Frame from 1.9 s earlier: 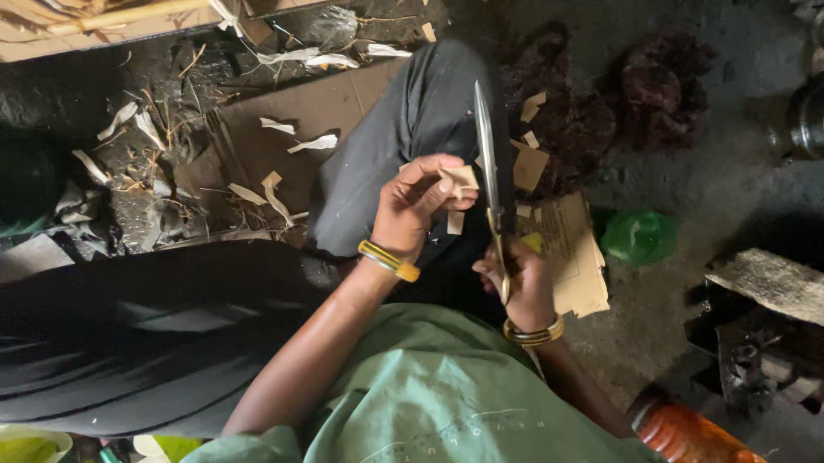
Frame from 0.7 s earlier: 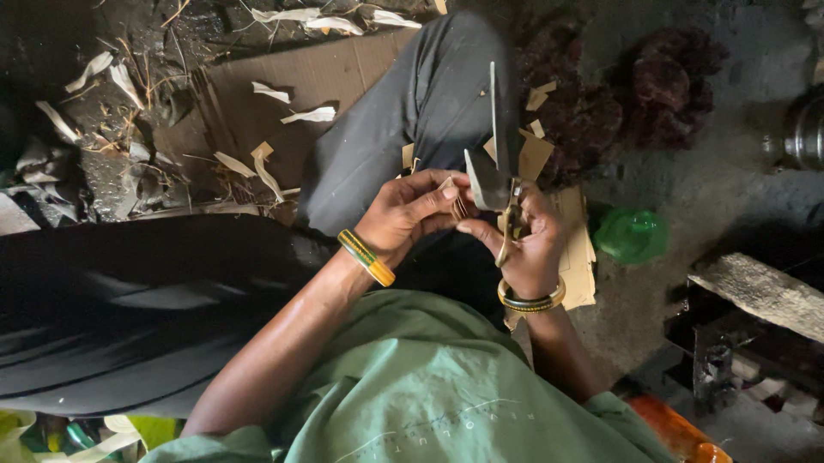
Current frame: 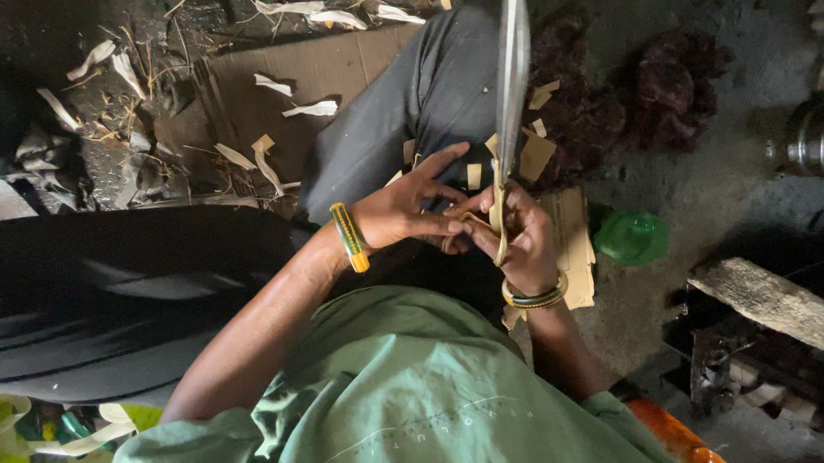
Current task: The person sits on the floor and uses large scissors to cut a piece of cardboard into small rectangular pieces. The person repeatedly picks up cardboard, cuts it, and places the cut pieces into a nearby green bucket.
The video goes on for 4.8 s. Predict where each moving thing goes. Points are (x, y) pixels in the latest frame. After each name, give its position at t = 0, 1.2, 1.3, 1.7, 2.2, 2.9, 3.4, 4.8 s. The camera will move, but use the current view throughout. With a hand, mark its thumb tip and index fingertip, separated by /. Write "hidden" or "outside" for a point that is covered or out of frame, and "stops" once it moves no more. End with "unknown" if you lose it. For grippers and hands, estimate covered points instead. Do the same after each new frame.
large brass-handled scissors: (505, 148) (538, 168) (521, 193) (483, 198) (482, 197) (482, 198) (478, 197) (591, 160)
small folded cardboard strip: (471, 223) (446, 100) (457, 59) (482, 96) (490, 120) (489, 121) (480, 123) outside
left hand: (458, 229)/(463, 146) (440, 132)/(436, 96) (454, 104)/(440, 56) (468, 139)/(455, 125) (471, 161)/(468, 170) (472, 159)/(467, 177) (472, 168)/(461, 181) outside
right hand: (471, 226)/(484, 208) (512, 256)/(510, 244) (515, 268)/(501, 261) (488, 259)/(485, 266) (490, 256)/(479, 259) (490, 255)/(474, 260) (478, 254)/(448, 263) (558, 187)/(555, 188)

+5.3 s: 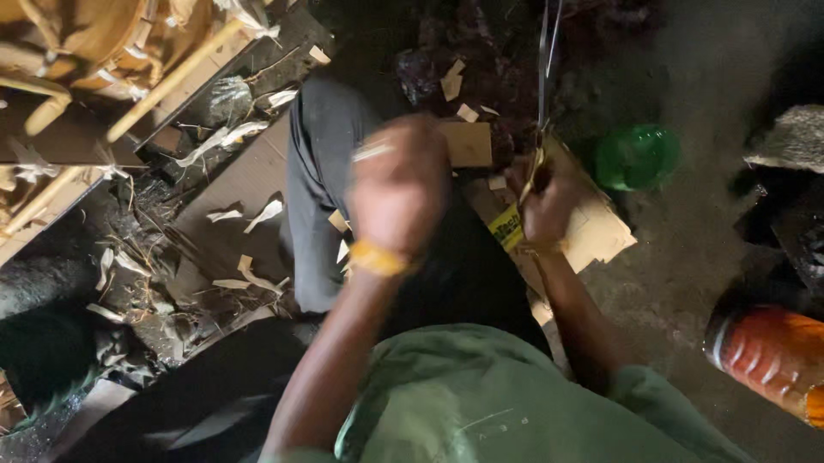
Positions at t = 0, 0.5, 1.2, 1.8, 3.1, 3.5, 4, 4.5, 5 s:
large brass-handled scissors: (542, 116) (527, 85) (453, 240) (441, 220) (442, 217) (439, 214) (436, 206) (441, 217) (437, 214)
folded brown cardboard piece: (466, 144) (466, 119) (346, 143) (381, 170) (414, 204) (418, 222) (385, 203) (397, 215) (403, 220)
left hand: (391, 166)/(386, 136) (473, 106)/(454, 76) (336, 161)/(323, 158) (366, 188)/(352, 180) (388, 199)/(386, 204) (393, 202)/(391, 209) (367, 187)/(374, 190) (380, 185)/(376, 188) (387, 193)/(383, 190)
right hand: (502, 158)/(520, 152) (469, 137)/(483, 120) (483, 300)/(488, 296) (461, 275)/(475, 281) (457, 268)/(469, 276) (453, 265)/(461, 274) (458, 263)/(464, 273) (459, 276)/(474, 274) (457, 271)/(467, 276)

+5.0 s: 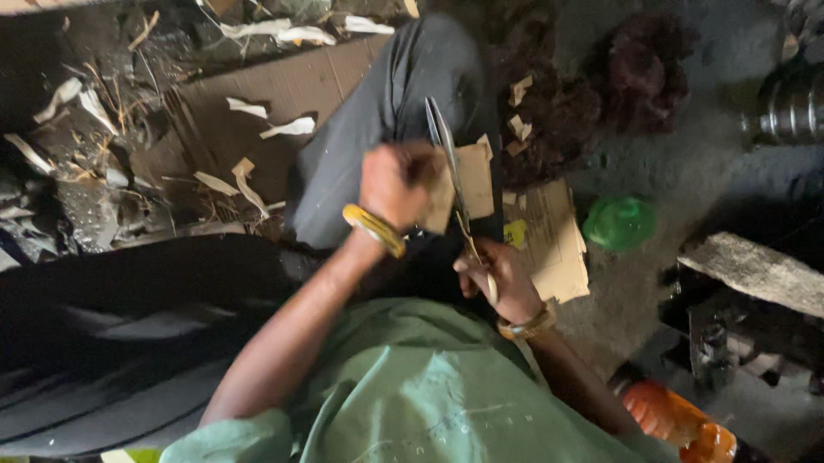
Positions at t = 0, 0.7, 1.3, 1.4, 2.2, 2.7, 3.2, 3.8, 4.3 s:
large brass-handled scissors: (460, 203) (513, 174) (499, 161) (477, 191) (490, 179) (477, 206) (473, 196) (467, 193) (481, 182)
folded brown cardboard piece: (439, 193) (438, 227) (451, 234) (448, 245) (449, 247) (434, 124) (454, 150) (448, 148) (434, 152)
left hand: (440, 160)/(435, 157) (430, 206)/(425, 205) (431, 225)/(446, 230) (440, 241)/(448, 235) (440, 239)/(440, 233) (426, 124)/(425, 102) (449, 154)/(447, 140) (444, 153)/(443, 136) (430, 156)/(432, 138)
right hand: (459, 261)/(462, 269) (460, 244)/(485, 237) (468, 236)/(481, 221) (468, 242)/(480, 228) (458, 236)/(478, 225) (488, 266)/(470, 270) (478, 255)/(466, 266) (464, 247)/(463, 264) (466, 239)/(467, 246)

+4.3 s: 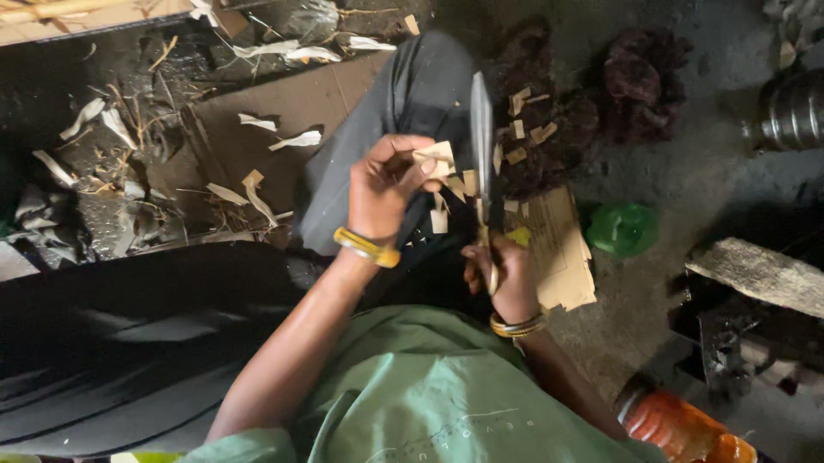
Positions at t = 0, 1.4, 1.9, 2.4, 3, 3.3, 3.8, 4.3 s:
large brass-handled scissors: (483, 190) (562, 157) (600, 243) (557, 162) (470, 207) (464, 208) (451, 207) (460, 212)
folded brown cardboard piece: (435, 161) (450, 225) (441, 233) (439, 129) (448, 108) (454, 117) (449, 127) (434, 136)
left hand: (431, 165)/(432, 147) (436, 228)/(425, 167) (426, 241)/(442, 227) (434, 197)/(434, 169) (445, 150)/(435, 133) (442, 161)/(440, 165) (444, 178)/(436, 184) (449, 178)/(442, 183)
right hand: (469, 247)/(470, 254) (477, 228)/(500, 224) (477, 239)/(500, 239) (503, 247)/(501, 239) (475, 266)/(474, 275) (472, 270)/(475, 278) (458, 269)/(463, 281) (472, 271)/(455, 280)

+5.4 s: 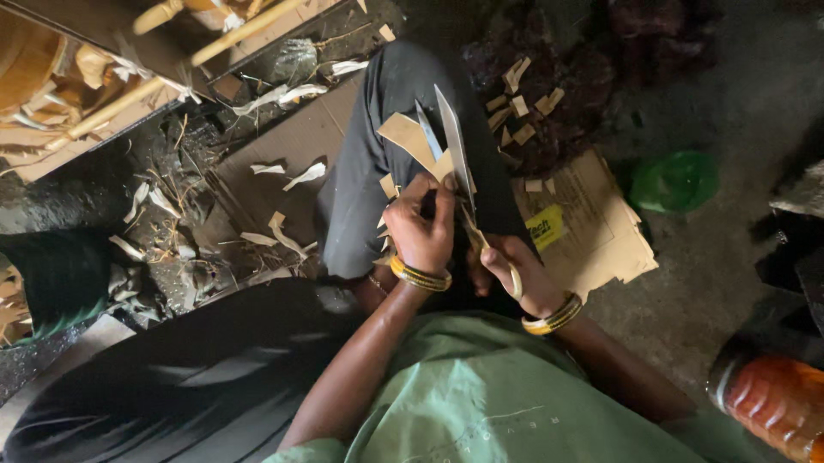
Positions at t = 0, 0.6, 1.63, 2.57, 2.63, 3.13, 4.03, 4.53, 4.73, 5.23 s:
large brass-handled scissors: (465, 197) (471, 200) (551, 108) (560, 84) (604, 66) (549, 115) (469, 138) (489, 135) (499, 133) (426, 252)
rectangular cardboard offcut: hidden hidden hidden (530, 118) (544, 120) (474, 204) (454, 240) (438, 225) (439, 214) (427, 191)
left hand: (443, 178)/(438, 193) (427, 168)/(430, 188) (41, 203)/(11, 201) (437, 164)/(447, 141) (461, 163)/(468, 135) (462, 190)/(462, 181) (449, 242)/(459, 191) (413, 229)/(420, 198) (417, 223)/(415, 201) (437, 198)/(429, 202)
right hand: (481, 252)/(473, 268) (489, 258)/(480, 264) (533, 170)/(547, 153) (555, 113)/(556, 100) (557, 124)/(567, 113) (484, 214)/(509, 193) (468, 240)/(474, 216) (467, 234)/(480, 210) (467, 227)/(481, 208) (458, 234)/(468, 222)

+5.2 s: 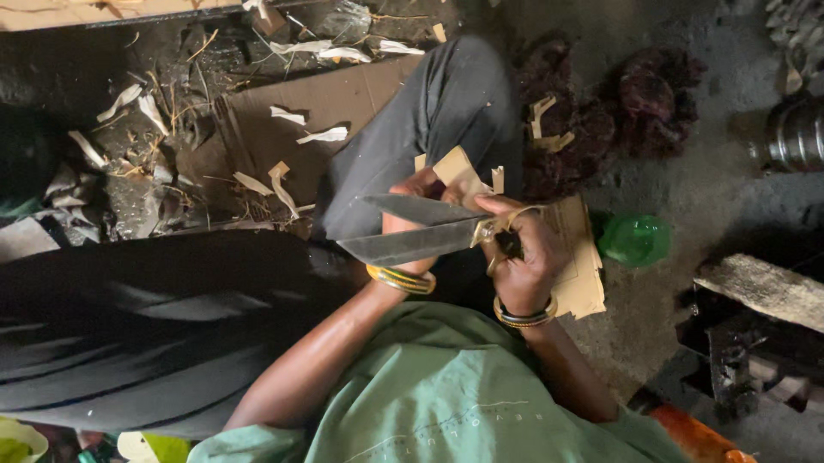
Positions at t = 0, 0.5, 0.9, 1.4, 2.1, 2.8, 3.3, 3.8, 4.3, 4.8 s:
large brass-handled scissors: (448, 233) (502, 238) (493, 230) (496, 230) (488, 222) (490, 216) (495, 210) (488, 219) (485, 219) (494, 207)
rectangular cardboard offcut: (462, 177) (452, 142) (465, 157) (467, 160) (464, 160) (470, 193) (469, 206) (462, 189) (464, 197) (463, 214)
left hand: (468, 187)/(455, 190) (448, 134)/(449, 138) (464, 146)/(460, 158) (464, 148)/(461, 158) (459, 148)/(455, 158) (472, 178)/(457, 188) (472, 195)/(467, 204) (463, 165)/(467, 176) (464, 175)/(465, 180) (468, 190)/(470, 196)
right hand: (482, 223)/(496, 215) (514, 297)/(510, 292) (502, 281)/(494, 282) (505, 280)/(494, 280) (486, 275)/(484, 284) (487, 270)/(484, 279) (489, 266)/(489, 280) (495, 278)/(492, 281) (482, 273)/(487, 284) (488, 261)/(485, 266)

